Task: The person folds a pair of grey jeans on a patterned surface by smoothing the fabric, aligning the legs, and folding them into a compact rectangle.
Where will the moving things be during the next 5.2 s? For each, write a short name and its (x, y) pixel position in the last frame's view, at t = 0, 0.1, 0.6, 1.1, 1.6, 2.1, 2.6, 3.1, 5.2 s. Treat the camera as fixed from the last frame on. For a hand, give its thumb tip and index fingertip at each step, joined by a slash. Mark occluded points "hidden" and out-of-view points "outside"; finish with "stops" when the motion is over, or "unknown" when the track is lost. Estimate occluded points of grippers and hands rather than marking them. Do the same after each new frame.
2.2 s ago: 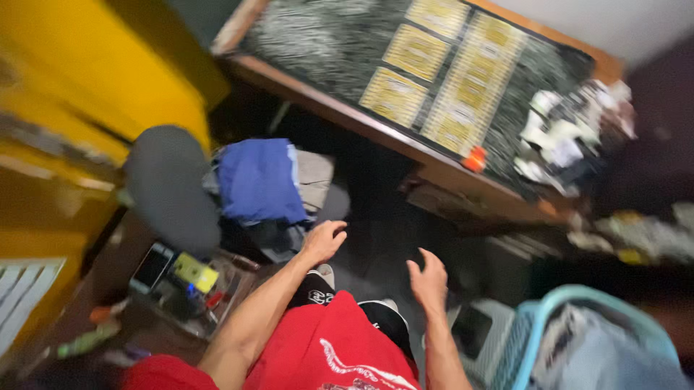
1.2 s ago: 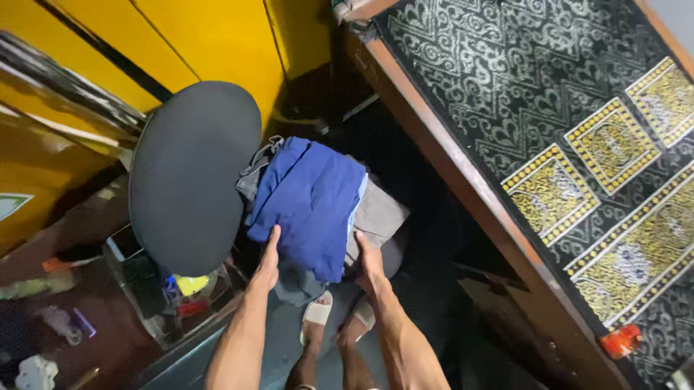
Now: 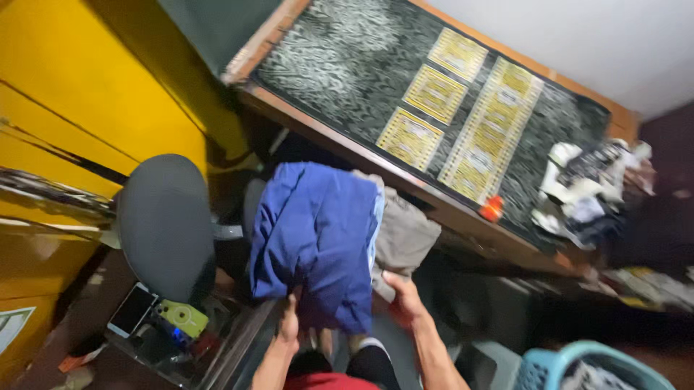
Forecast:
stack of folded clothes with blue top garment: (334, 241) (352, 234) (663, 114) (659, 130) (625, 149) (628, 142) (623, 145) (614, 137) (614, 137)
grey jeans: hidden hidden (518, 193) (541, 173) (512, 165) (514, 156) (504, 127) (473, 135) (363, 46)
left hand: (291, 293)/(305, 282) (310, 286)/(319, 271) (635, 100)/(610, 67) (650, 90)/(629, 94) (553, 130)/(545, 137) (543, 123)/(542, 124) (469, 97)/(467, 97) (412, 112)/(403, 114) outside
right hand: (385, 278)/(373, 272) (408, 275)/(395, 269) (683, 200)/(650, 176) (659, 175)/(645, 162) (650, 184)/(621, 180) (660, 182)/(629, 183) (653, 179)/(624, 180) (619, 179)/(636, 201) (400, 89)/(405, 91)

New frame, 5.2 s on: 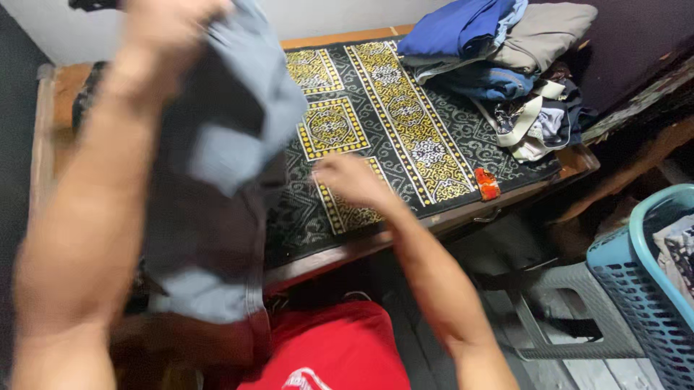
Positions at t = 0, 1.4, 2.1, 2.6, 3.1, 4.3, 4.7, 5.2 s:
grey jeans: (222, 173) (383, 185) (341, 187) (321, 140) (329, 150) (347, 155) (354, 160) (386, 161)
left hand: (194, 8)/outside (317, 121)/(304, 116) (229, 199)/(211, 188) (84, 130)/(73, 130) (208, 144)/(207, 139) (190, 122)/(191, 125) (350, 164)/(345, 153) (365, 162)/(377, 157)
right hand: (309, 174)/(312, 169) (486, 230)/(514, 218) (279, 134)/(258, 116) (315, 57)/(314, 55) (276, 108)/(272, 103) (340, 112)/(343, 87) (492, 170)/(512, 161) (539, 185)/(556, 175)

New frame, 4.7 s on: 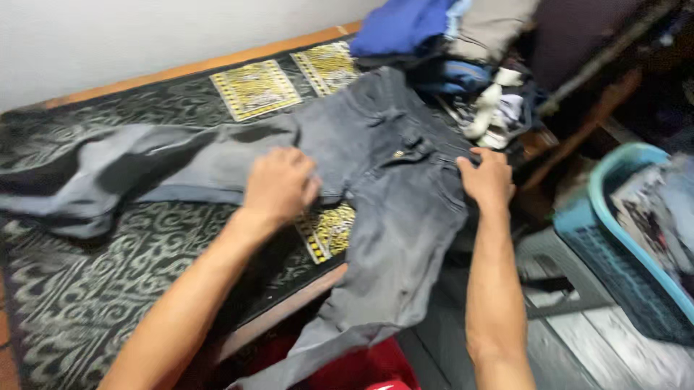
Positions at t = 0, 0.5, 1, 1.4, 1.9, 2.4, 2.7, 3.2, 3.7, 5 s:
grey jeans: (320, 173) (353, 170) (348, 178) (348, 183) stops
left hand: (316, 181)/(309, 170) (331, 175)/(343, 167) (388, 194)/(397, 184) (425, 215)/(421, 207) (428, 216)/(417, 203) (427, 215)/(425, 199) (427, 212)/(428, 199) stops
right hand: (458, 161)/(475, 148) (505, 169)/(518, 157) (481, 187)/(480, 184) (444, 184)/(447, 180) (437, 193)/(445, 194) (439, 189)/(447, 188) (441, 195)/(450, 194) (457, 209)/(461, 192) (456, 180)/(464, 176) (438, 186)/(446, 188)

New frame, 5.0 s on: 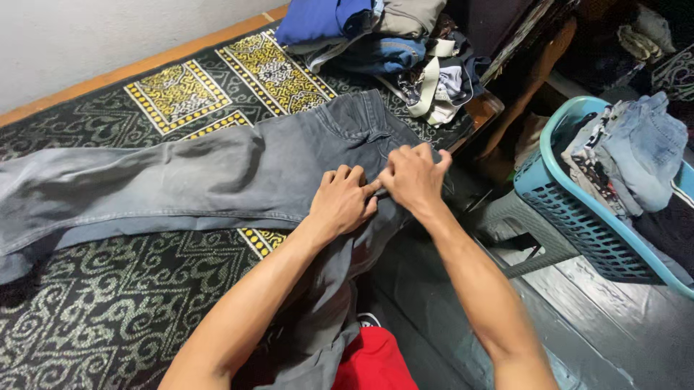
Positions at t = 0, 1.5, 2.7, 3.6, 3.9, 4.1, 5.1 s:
grey jeans: (284, 184) (280, 187) (229, 171) (213, 141) (222, 141) (215, 142) (216, 144)
left hand: (375, 202)/(378, 183) (374, 184)/(358, 175) (197, 127)/(172, 125) outside outside outside outside
right hand: (385, 171)/(393, 172) (394, 157)/(403, 152) (292, 95)/(315, 87) (69, 179)/(46, 150) (78, 161)/(79, 134) (85, 148)/(84, 131) (70, 205)/(71, 188)

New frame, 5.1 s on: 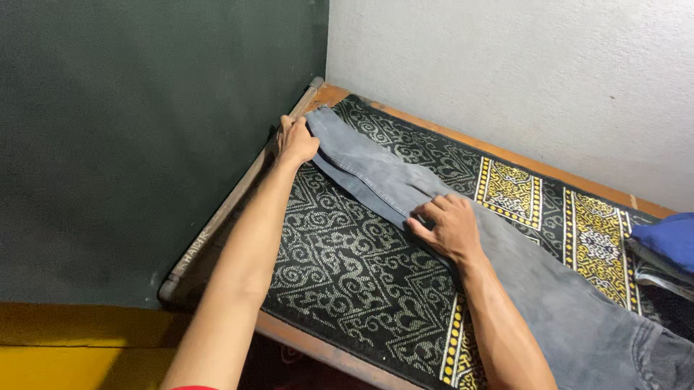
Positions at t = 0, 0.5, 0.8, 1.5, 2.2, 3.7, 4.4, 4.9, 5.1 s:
grey jeans: (520, 284) (514, 274) (518, 274) (533, 300) (505, 289) (498, 272) (494, 280) (518, 306) (515, 306)
left hand: (310, 137)/(304, 120) (323, 133)/(318, 112) (321, 117)/(315, 112) (323, 124)/(324, 112) (453, 227)/(452, 198) (458, 237)/(469, 214) (447, 281)/(465, 252) (476, 307)/(482, 298) (472, 304)/(471, 293)
right hand: (410, 222)/(420, 213) (414, 220)/(420, 212) (408, 231)/(421, 217) (435, 244)/(435, 237) (482, 240)/(494, 234) (482, 214)/(484, 210) (493, 228)/(512, 233) (542, 275)/(549, 279) (544, 274)/(550, 276)

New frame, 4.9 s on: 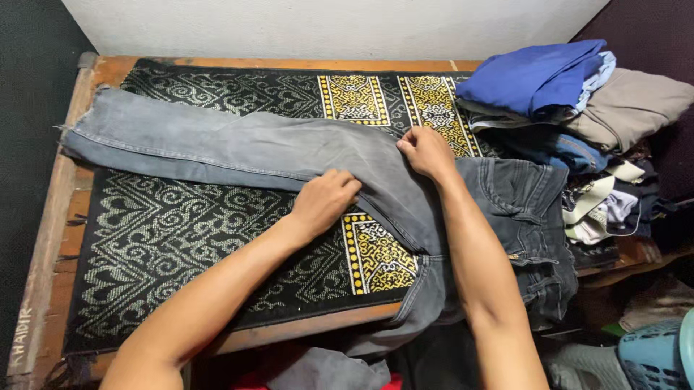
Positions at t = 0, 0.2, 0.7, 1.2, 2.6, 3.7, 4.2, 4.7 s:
grey jeans: (390, 179) (389, 179) (385, 182) (385, 183) (370, 184) (363, 172) (363, 170) (359, 168)
left hand: (355, 198)/(357, 189) (354, 198)/(350, 189) (345, 207)/(348, 205) (341, 226)/(344, 221) (383, 261)/(394, 244) (294, 189)/(292, 183) (290, 185)/(286, 182) (232, 175)/(233, 168)
right hand: (400, 143)/(408, 143) (400, 140)/(407, 139) (398, 139)/(403, 139) (403, 137)/(408, 139) (386, 196)/(398, 178) (292, 124)/(299, 122) (283, 112)/(299, 109) (308, 111)/(333, 115)

